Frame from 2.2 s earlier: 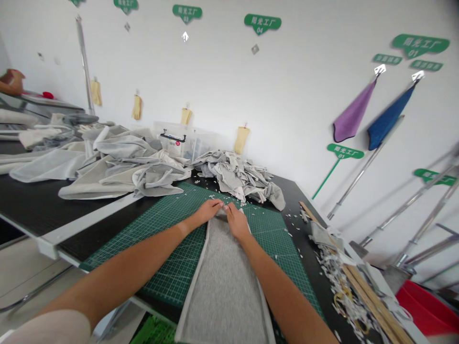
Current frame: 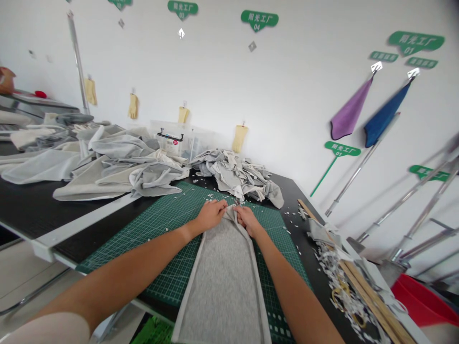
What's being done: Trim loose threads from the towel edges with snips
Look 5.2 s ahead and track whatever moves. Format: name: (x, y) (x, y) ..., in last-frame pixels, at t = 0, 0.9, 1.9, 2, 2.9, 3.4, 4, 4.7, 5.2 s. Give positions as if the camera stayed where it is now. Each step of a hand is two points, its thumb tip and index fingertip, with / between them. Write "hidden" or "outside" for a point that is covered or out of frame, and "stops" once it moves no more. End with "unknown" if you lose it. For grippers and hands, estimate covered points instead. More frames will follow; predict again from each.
right hand: (233, 207)/(238, 213) (235, 207)/(234, 213) (230, 211)/(230, 213) stops

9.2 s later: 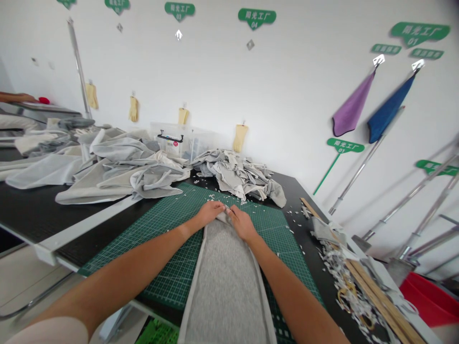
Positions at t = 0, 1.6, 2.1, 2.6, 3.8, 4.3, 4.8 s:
light grey towel: (227, 276) (233, 204) (236, 206) (224, 259) stops
blue thread snips: (229, 209) (264, 207) (327, 206) (278, 240) (282, 237) (283, 234) (286, 235)
left hand: (225, 208)/(224, 213) (198, 158)/(202, 159) (185, 142)/(188, 146) unknown
right hand: (230, 210)/(230, 216) (262, 210)/(261, 211) (314, 210)/(328, 223) (270, 247)/(272, 246) (276, 239)/(272, 236) (277, 234)/(274, 237) (277, 233)/(275, 232)

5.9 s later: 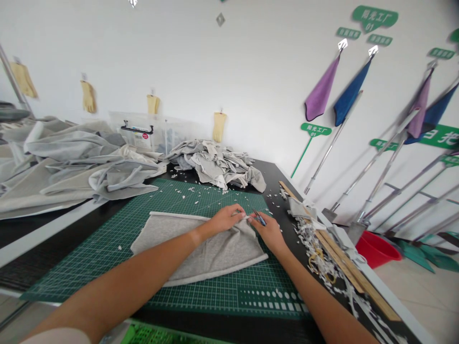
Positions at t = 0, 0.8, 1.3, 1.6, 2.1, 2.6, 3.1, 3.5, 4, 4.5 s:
left hand: (245, 215)/(244, 216) (246, 216)/(238, 226) (246, 215)/(246, 219) (246, 217)/(243, 223) (245, 215)/(245, 220) (245, 214)/(246, 217) stops

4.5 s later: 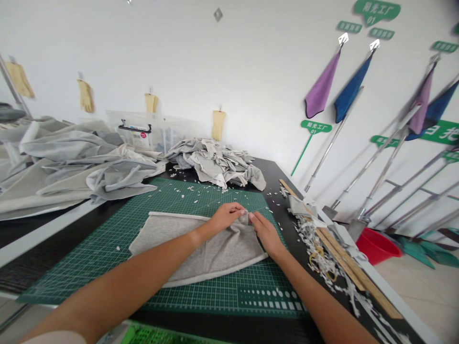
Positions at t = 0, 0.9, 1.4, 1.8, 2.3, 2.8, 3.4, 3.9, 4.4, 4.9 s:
blue thread snips: (252, 215) hidden hidden hidden hidden hidden hidden hidden (253, 219) (251, 226)
left hand: (246, 212)/(246, 213) (247, 213)/(247, 214) (246, 212)/(247, 214) (247, 214)/(247, 216) (246, 214)/(247, 216) (246, 213)/(247, 216) (246, 214)/(246, 216) (248, 214)/(248, 217) (247, 212)/(248, 215) (236, 189)/(238, 191)
right hand: (254, 216)/(252, 226) (252, 216)/(253, 226) (252, 217)/(253, 227) (252, 217)/(253, 227) (251, 218)/(252, 227) (251, 217)/(253, 227) (251, 218)/(251, 226) (254, 215)/(253, 227) (247, 219)/(250, 226) (245, 230)/(253, 238)

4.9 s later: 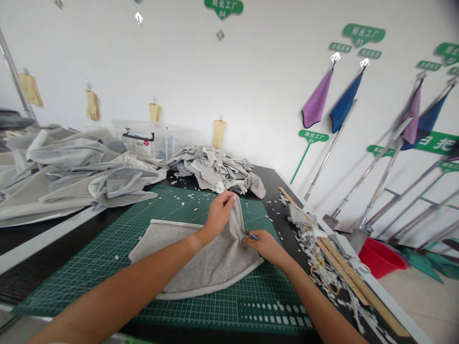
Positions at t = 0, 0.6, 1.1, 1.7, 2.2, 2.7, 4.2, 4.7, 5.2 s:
light grey towel: (205, 260) (205, 231) (228, 191) (226, 234) (192, 263) (194, 274) (192, 276) stops
blue thread snips: (251, 235) (266, 222) (324, 186) (361, 156) (247, 209) (247, 211) (238, 217) hidden hidden
left hand: (236, 197)/(238, 199) (222, 160)/(223, 162) (201, 101)/(215, 112) (165, 90)/(176, 96) (210, 190)/(213, 186) (234, 214)/(234, 215) (232, 210)/(231, 216) stops
right hand: (245, 239)/(253, 248) (260, 226)/(263, 232) (304, 183)/(311, 190) (321, 161)/(333, 165) (238, 210)/(241, 215) (238, 213)/(240, 214) (240, 209)/(238, 220) unknown

